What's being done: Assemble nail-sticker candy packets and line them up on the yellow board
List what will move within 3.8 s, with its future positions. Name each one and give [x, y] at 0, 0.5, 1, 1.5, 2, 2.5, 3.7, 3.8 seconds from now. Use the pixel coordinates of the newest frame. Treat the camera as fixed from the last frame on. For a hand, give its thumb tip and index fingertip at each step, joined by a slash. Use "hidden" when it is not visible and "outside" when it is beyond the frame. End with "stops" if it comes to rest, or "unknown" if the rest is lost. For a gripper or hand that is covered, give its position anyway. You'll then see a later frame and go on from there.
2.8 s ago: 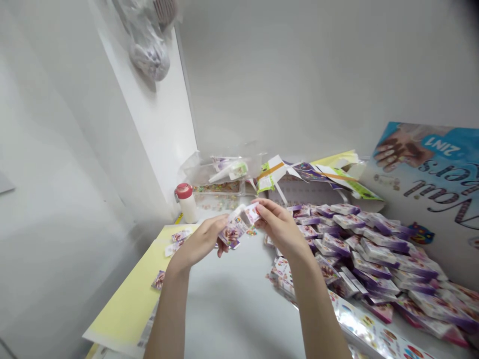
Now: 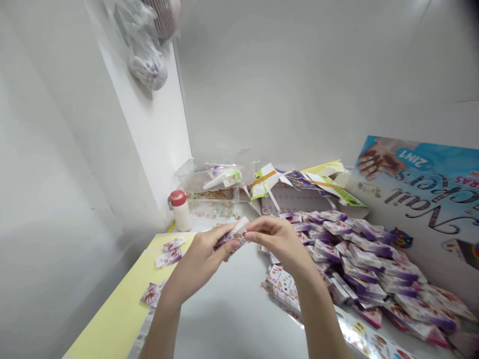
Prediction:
small purple and white candy box: [234, 235] [237, 245] [235, 244] [244, 233] hidden hidden hidden hidden
colorful nail sticker strip: hidden hidden hidden hidden [302, 294] [300, 295] [247, 264] [244, 258]
left hand: [240, 239]/[245, 229] [246, 243]/[244, 233] [244, 240]/[238, 229] [248, 244]/[243, 220] [292, 297]/[289, 279] [286, 295]/[285, 278] [229, 225]/[235, 214] [238, 233]/[240, 219]
right hand: [245, 235]/[246, 235] [247, 230]/[245, 222] [243, 234]/[247, 234] [255, 228]/[251, 226] [293, 232]/[288, 231] [290, 228]/[283, 229] [249, 238]/[242, 224] [249, 235]/[243, 223]

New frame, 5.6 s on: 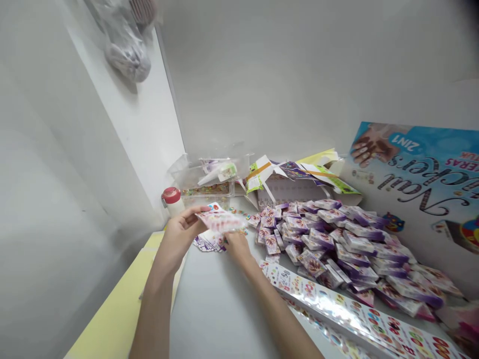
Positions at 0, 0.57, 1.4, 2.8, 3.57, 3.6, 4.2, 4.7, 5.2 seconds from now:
small purple and white candy box: [161, 258] [161, 258] [161, 258] [189, 235] [216, 222] [216, 223] [222, 222] [218, 225] [218, 224]
colorful nail sticker strip: [221, 218] [216, 224] [211, 218] [229, 216] [238, 212] [238, 212] [232, 217] [228, 223] hidden
left hand: [213, 215]/[210, 210] [210, 218]/[216, 218] [206, 215]/[210, 211] [194, 242]/[192, 235] [229, 225]/[226, 218] [230, 225]/[229, 220] [233, 225]/[234, 218] [230, 226]/[234, 223] [229, 228]/[232, 224]
right hand: [229, 243]/[224, 242] [231, 237]/[228, 239] [232, 222]/[229, 219] [234, 214]/[233, 216] [238, 211]/[236, 208] [238, 211]/[237, 206] [232, 222]/[230, 217] [231, 224]/[225, 222] [232, 224]/[225, 226]

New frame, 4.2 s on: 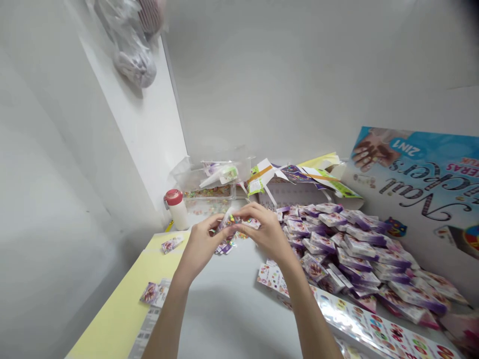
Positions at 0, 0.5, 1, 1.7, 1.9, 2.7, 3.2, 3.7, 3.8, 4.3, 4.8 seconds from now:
small purple and white candy box: [224, 224] [220, 227] [219, 226] [219, 224] [221, 225] [233, 234] [225, 234] [226, 236] [225, 231] [291, 215] hidden
small purple and white candy box: [171, 244] [171, 244] [171, 244] [171, 244] [171, 244] [171, 244] [171, 244] [171, 244] [171, 244] [171, 244] [181, 250]
left hand: [234, 228]/[235, 221] [231, 229]/[235, 225] [230, 230]/[234, 226] [233, 228]/[235, 220] [235, 230]/[237, 221] [242, 238]/[239, 227] [237, 234]/[231, 224] [234, 226]/[229, 221] [232, 225]/[227, 216] [222, 231]/[220, 215] [185, 254]/[182, 248]
right hand: [233, 224]/[231, 220] [233, 226]/[226, 224] [233, 227]/[226, 229] [237, 224]/[232, 220] [237, 225]/[232, 220] [247, 226]/[244, 219] [235, 226]/[237, 225] [238, 227]/[233, 219] [237, 223]/[236, 220] [288, 217]/[283, 217] [292, 224]/[285, 220]

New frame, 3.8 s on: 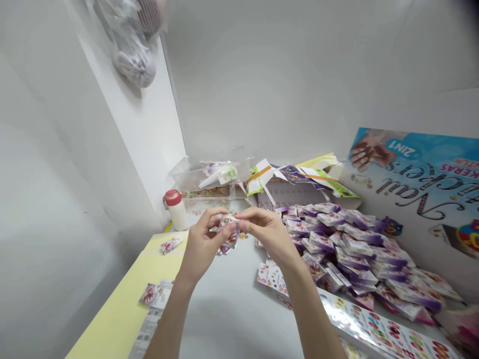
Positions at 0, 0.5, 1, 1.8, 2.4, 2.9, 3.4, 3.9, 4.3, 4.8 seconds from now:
small purple and white candy box: [228, 230] [290, 215] hidden hidden hidden hidden hidden hidden hidden hidden
small purple and white candy box: [171, 245] [171, 245] [181, 250] [216, 269] stops
colorful nail sticker strip: hidden [288, 284] [288, 284] [292, 287] [291, 284] [292, 285] [279, 263] [263, 258] [251, 255] [234, 247]
left hand: [232, 225]/[227, 216] [222, 231]/[220, 215] [184, 254]/[181, 249] [265, 285]/[266, 269] [268, 260]/[261, 255] [278, 276]/[269, 266] [260, 239]/[258, 232] [216, 212]/[215, 204] [238, 229]/[235, 210] [230, 224]/[231, 212]
right hand: [237, 223]/[236, 220] [288, 217]/[282, 217] [291, 224]/[284, 220] [288, 218]/[279, 217] [277, 223]/[268, 226] [278, 224]/[270, 227] [270, 230]/[266, 235] [251, 237]/[242, 209] [240, 227]/[233, 209] [239, 220]/[236, 218]

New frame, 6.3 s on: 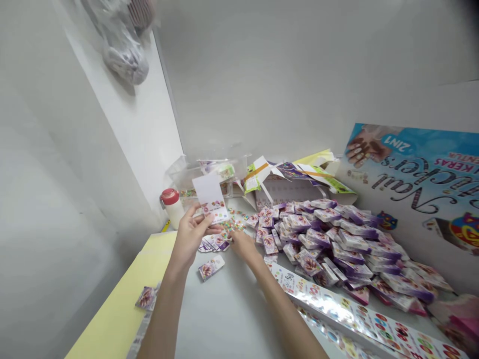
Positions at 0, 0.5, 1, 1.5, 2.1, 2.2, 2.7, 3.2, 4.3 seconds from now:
small purple and white candy box: [211, 266] [211, 266] [211, 266] [211, 266] [211, 266] [211, 266] [214, 264] [235, 231] [229, 223]
colorful nail sticker strip: [211, 199] [216, 207] [225, 215] [232, 220] [232, 218] [232, 218] [239, 218] [244, 214] [237, 217]
left hand: [217, 215]/[213, 209] [218, 214]/[217, 211] [226, 216]/[223, 215] [227, 213]/[227, 216] [232, 219]/[229, 216] [232, 218]/[229, 217] [218, 275]/[216, 250] [238, 231]/[241, 235] [235, 223]/[236, 213]
right hand: [236, 244]/[228, 241] [245, 224]/[236, 219] [244, 211]/[243, 202] [231, 217]/[227, 219] [236, 216]/[233, 214] [235, 216]/[233, 215] [244, 213]/[243, 214] [247, 210]/[243, 209] [242, 215]/[238, 220]

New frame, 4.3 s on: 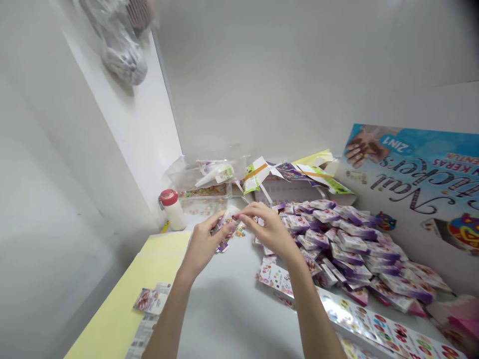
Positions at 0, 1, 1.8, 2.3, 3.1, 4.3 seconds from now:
small purple and white candy box: [227, 224] [233, 231] [226, 233] [228, 234] hidden hidden
colorful nail sticker strip: hidden [354, 317] [354, 317] [354, 317] [354, 317] [359, 301]
left hand: [233, 224]/[235, 214] [239, 231]/[238, 220] [235, 228]/[231, 221] [234, 224]/[230, 218] [280, 299]/[280, 273] [271, 265]/[278, 266]
right hand: [241, 216]/[237, 221] [241, 221]/[240, 214] [235, 220]/[235, 222] [239, 227]/[233, 224] [286, 213]/[278, 212] [276, 214]/[268, 213]

